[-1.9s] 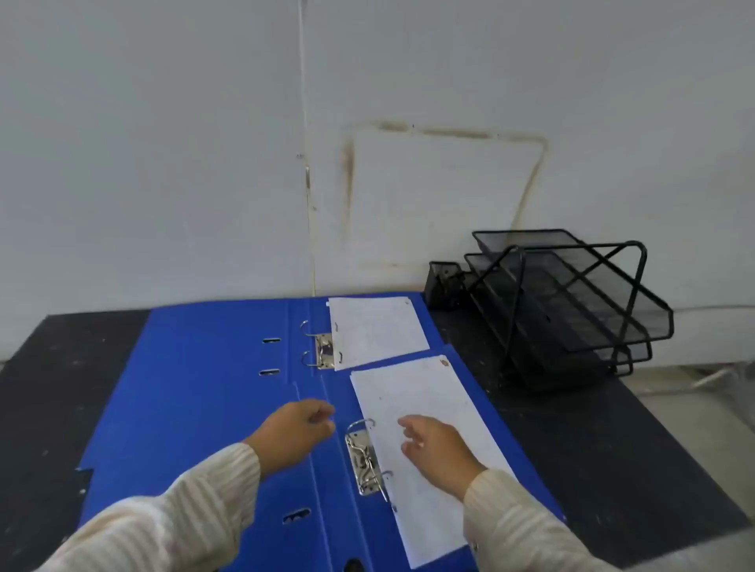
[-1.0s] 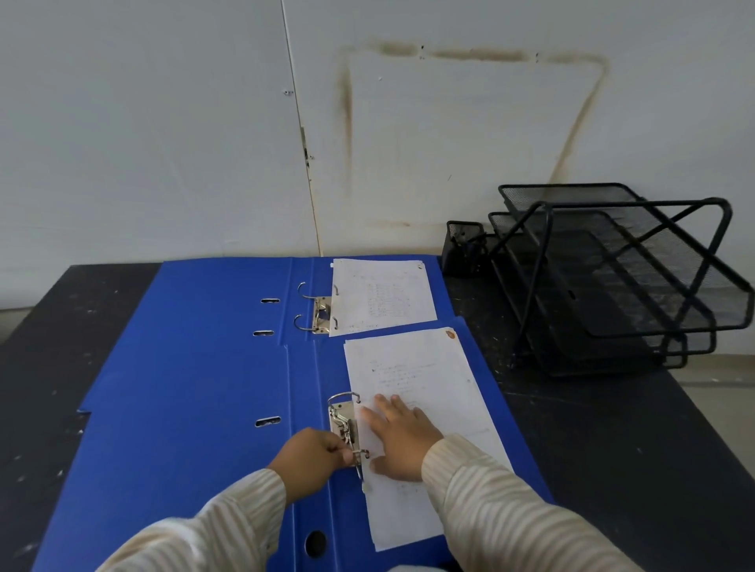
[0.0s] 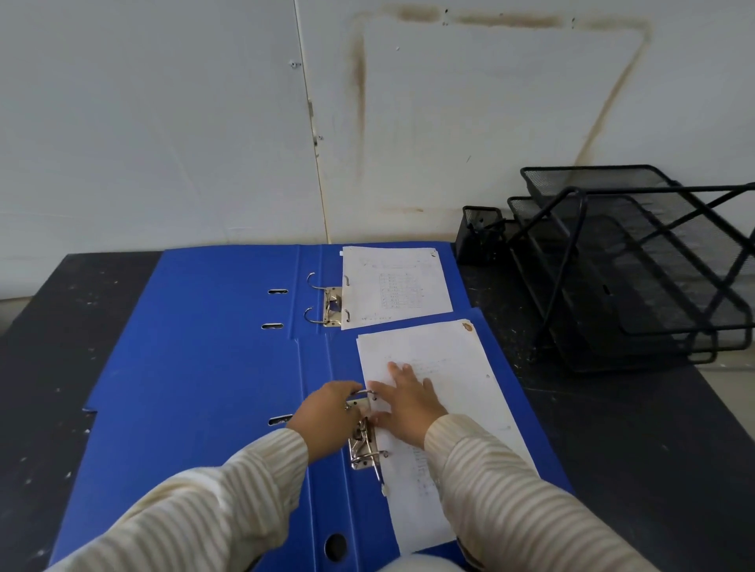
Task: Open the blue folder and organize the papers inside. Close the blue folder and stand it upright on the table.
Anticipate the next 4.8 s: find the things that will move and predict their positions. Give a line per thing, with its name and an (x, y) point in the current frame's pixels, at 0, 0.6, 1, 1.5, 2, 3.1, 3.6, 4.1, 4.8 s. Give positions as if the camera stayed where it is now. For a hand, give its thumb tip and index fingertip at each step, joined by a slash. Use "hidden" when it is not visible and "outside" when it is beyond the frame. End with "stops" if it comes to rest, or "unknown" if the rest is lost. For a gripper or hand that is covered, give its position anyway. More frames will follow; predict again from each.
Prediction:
blue lever arch binder: (324, 442) (324, 442) (324, 442) (324, 442) (324, 442) (299, 480) (277, 477) (271, 492) (432, 427)
left hand: (363, 397)/(366, 384) (366, 390)/(363, 401) (367, 388)/(363, 389) (371, 450)/(369, 468) (363, 450)/(360, 452) outside/(49, 562) (20, 563)/(48, 536) (18, 460)/(67, 442) (393, 453)/(401, 429)
right hand: (368, 408)/(369, 380) (383, 429)/(385, 386) (390, 446)/(388, 406) (387, 474)/(379, 418) (393, 465)/(393, 417) (263, 519)/(279, 469) (261, 502)/(282, 453) (383, 465)/(422, 412) (528, 461)/(526, 451)

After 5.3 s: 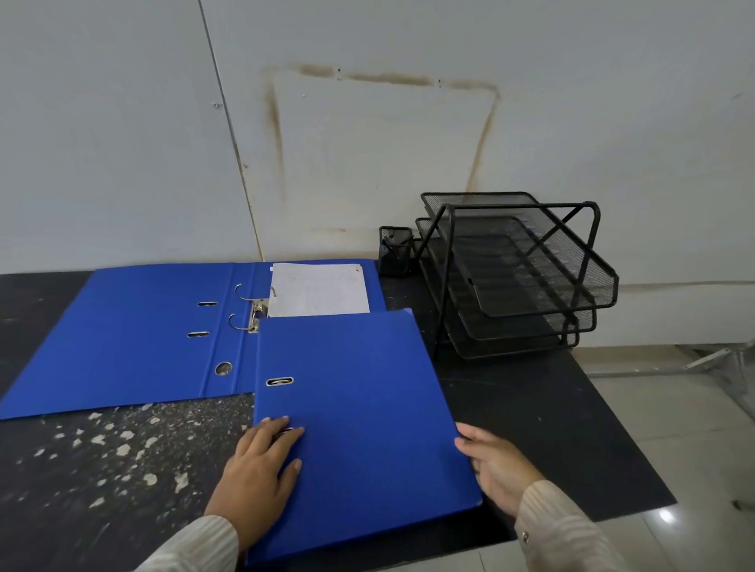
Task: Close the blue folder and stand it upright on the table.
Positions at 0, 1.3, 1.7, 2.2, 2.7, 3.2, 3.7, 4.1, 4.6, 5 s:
left hand: (302, 452)/(300, 422) (283, 338)/(265, 338) (279, 338)/(267, 338) (269, 374)/(255, 369) (272, 374)/(255, 370) (284, 382)/(286, 375) (286, 377)/(286, 360) (295, 376)/(282, 342) (293, 379)/(283, 337) (287, 375)/(266, 338)
right hand: (453, 440)/(443, 427) (303, 396)/(298, 367) (299, 416)/(297, 370) (298, 451)/(301, 392) (300, 423)/(301, 381) (300, 419)/(302, 366) (299, 418)/(302, 367) (298, 417)/(302, 365) (298, 418)/(302, 366) (304, 433)/(306, 387)

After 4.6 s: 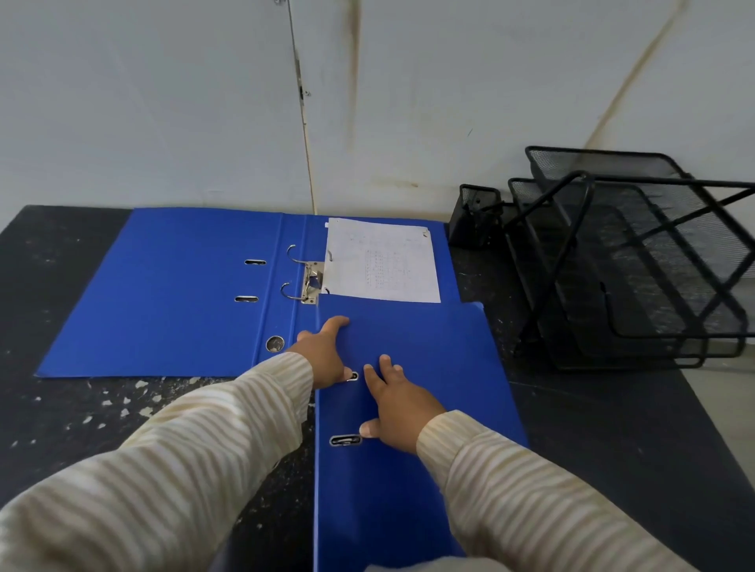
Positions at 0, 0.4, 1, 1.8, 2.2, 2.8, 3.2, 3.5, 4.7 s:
blue lever arch binder: (407, 419) (408, 418) (410, 417) (412, 415) (411, 420) (414, 420) (425, 422) (426, 385) (439, 420)
left hand: (354, 371)/(343, 317) (348, 366)/(324, 318) (359, 429)/(332, 358) (358, 437)/(344, 360) (360, 434)/(339, 356) (362, 424)/(357, 425) (368, 420)/(350, 400) (370, 410)/(358, 359) (368, 552)/(407, 466)
right hand: (361, 422)/(365, 357) (367, 441)/(369, 384) (375, 457)/(370, 401) (375, 458)/(371, 400) (377, 459)/(371, 401) (369, 470)/(391, 414) (374, 476)/(401, 412) (360, 450)/(405, 368) (322, 525)/(430, 441)

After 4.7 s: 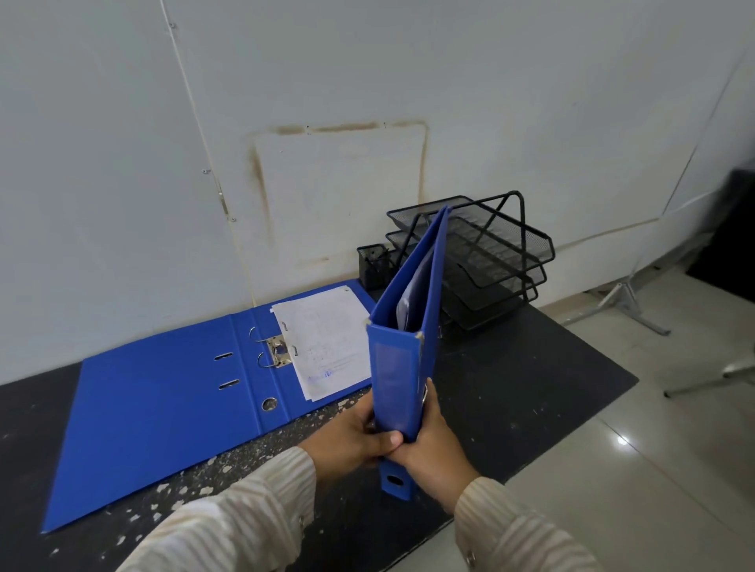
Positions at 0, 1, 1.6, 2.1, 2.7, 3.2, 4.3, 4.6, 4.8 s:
blue lever arch binder: (407, 348) (300, 294) (73, 349) outside outside outside outside stops
left hand: (404, 438)/(403, 388) (307, 385)/(295, 339) (118, 435)/(83, 388) outside outside outside outside outside outside
right hand: (371, 440)/(410, 372) (281, 389)/(289, 330) (82, 439)/(65, 390) outside outside outside outside outside outside

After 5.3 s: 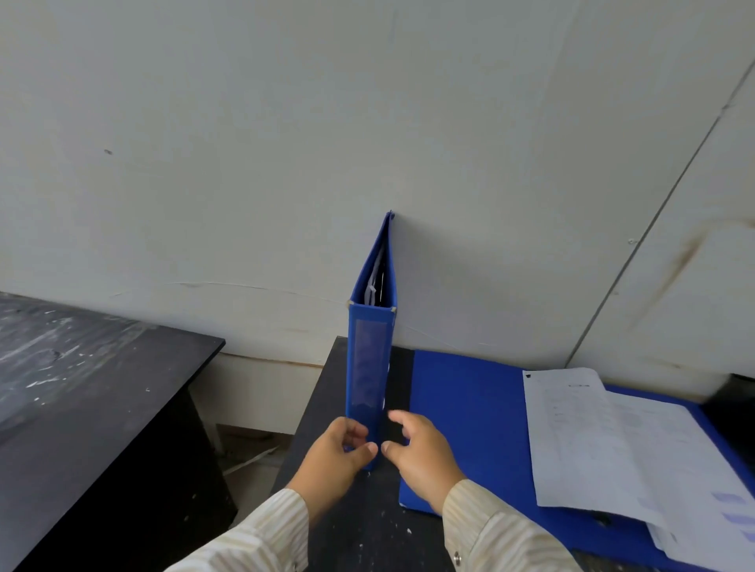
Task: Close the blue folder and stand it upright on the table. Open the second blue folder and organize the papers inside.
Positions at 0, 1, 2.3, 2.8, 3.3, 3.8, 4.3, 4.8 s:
stack of stamped white papers: (631, 460) (619, 465) (674, 475) (684, 473) stops
left hand: (374, 442)/(368, 431) (601, 478)/(579, 476) (673, 520)/(672, 498) (602, 445)/(606, 451) (622, 452)/(628, 464) (635, 464)/(592, 400) (634, 462)/(603, 409) (634, 463)/(610, 411)
right hand: (383, 439)/(387, 406) (650, 512)/(625, 479) (683, 499)/(668, 479) (649, 505)/(627, 461) (649, 503)/(627, 460) (625, 472)/(619, 424) (629, 478)/(618, 416) (628, 480)/(614, 415)

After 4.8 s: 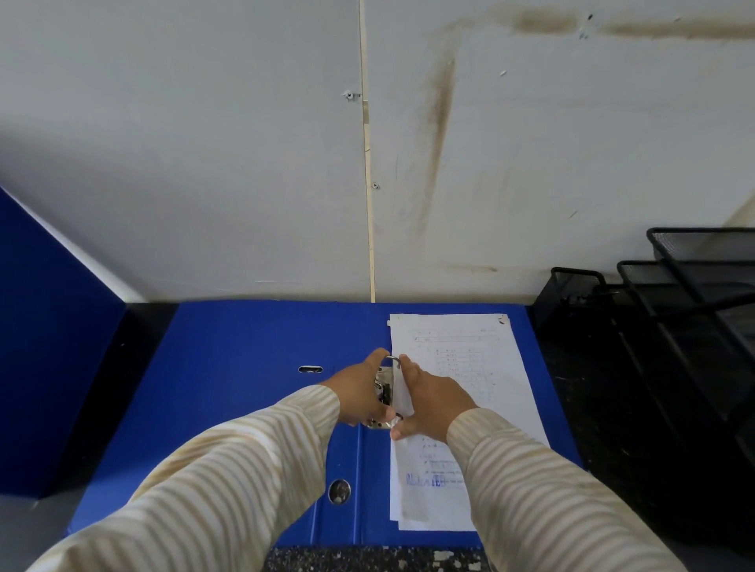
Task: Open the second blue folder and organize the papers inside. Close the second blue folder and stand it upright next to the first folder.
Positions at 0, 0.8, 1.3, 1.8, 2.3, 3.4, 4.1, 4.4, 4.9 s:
blue lever arch binder: (333, 413) (333, 413) (333, 413) (333, 413) (333, 413) (333, 413) (349, 410) stops
left hand: (393, 416)/(391, 348) (382, 406)/(373, 414) (389, 385)/(379, 371) (376, 349)/(380, 358) (379, 356)/(374, 347) (311, 451)/(308, 430) (110, 528)/(88, 499) (105, 519)/(82, 495) (78, 502)/(85, 491)
right hand: (391, 434)/(400, 350) (399, 413)/(402, 403) (413, 389)/(407, 372) (397, 355)/(405, 373) (406, 366)/(402, 371) (358, 450)/(377, 388) (224, 525)/(239, 463) (221, 522)/(238, 459) (216, 522)/(235, 458)

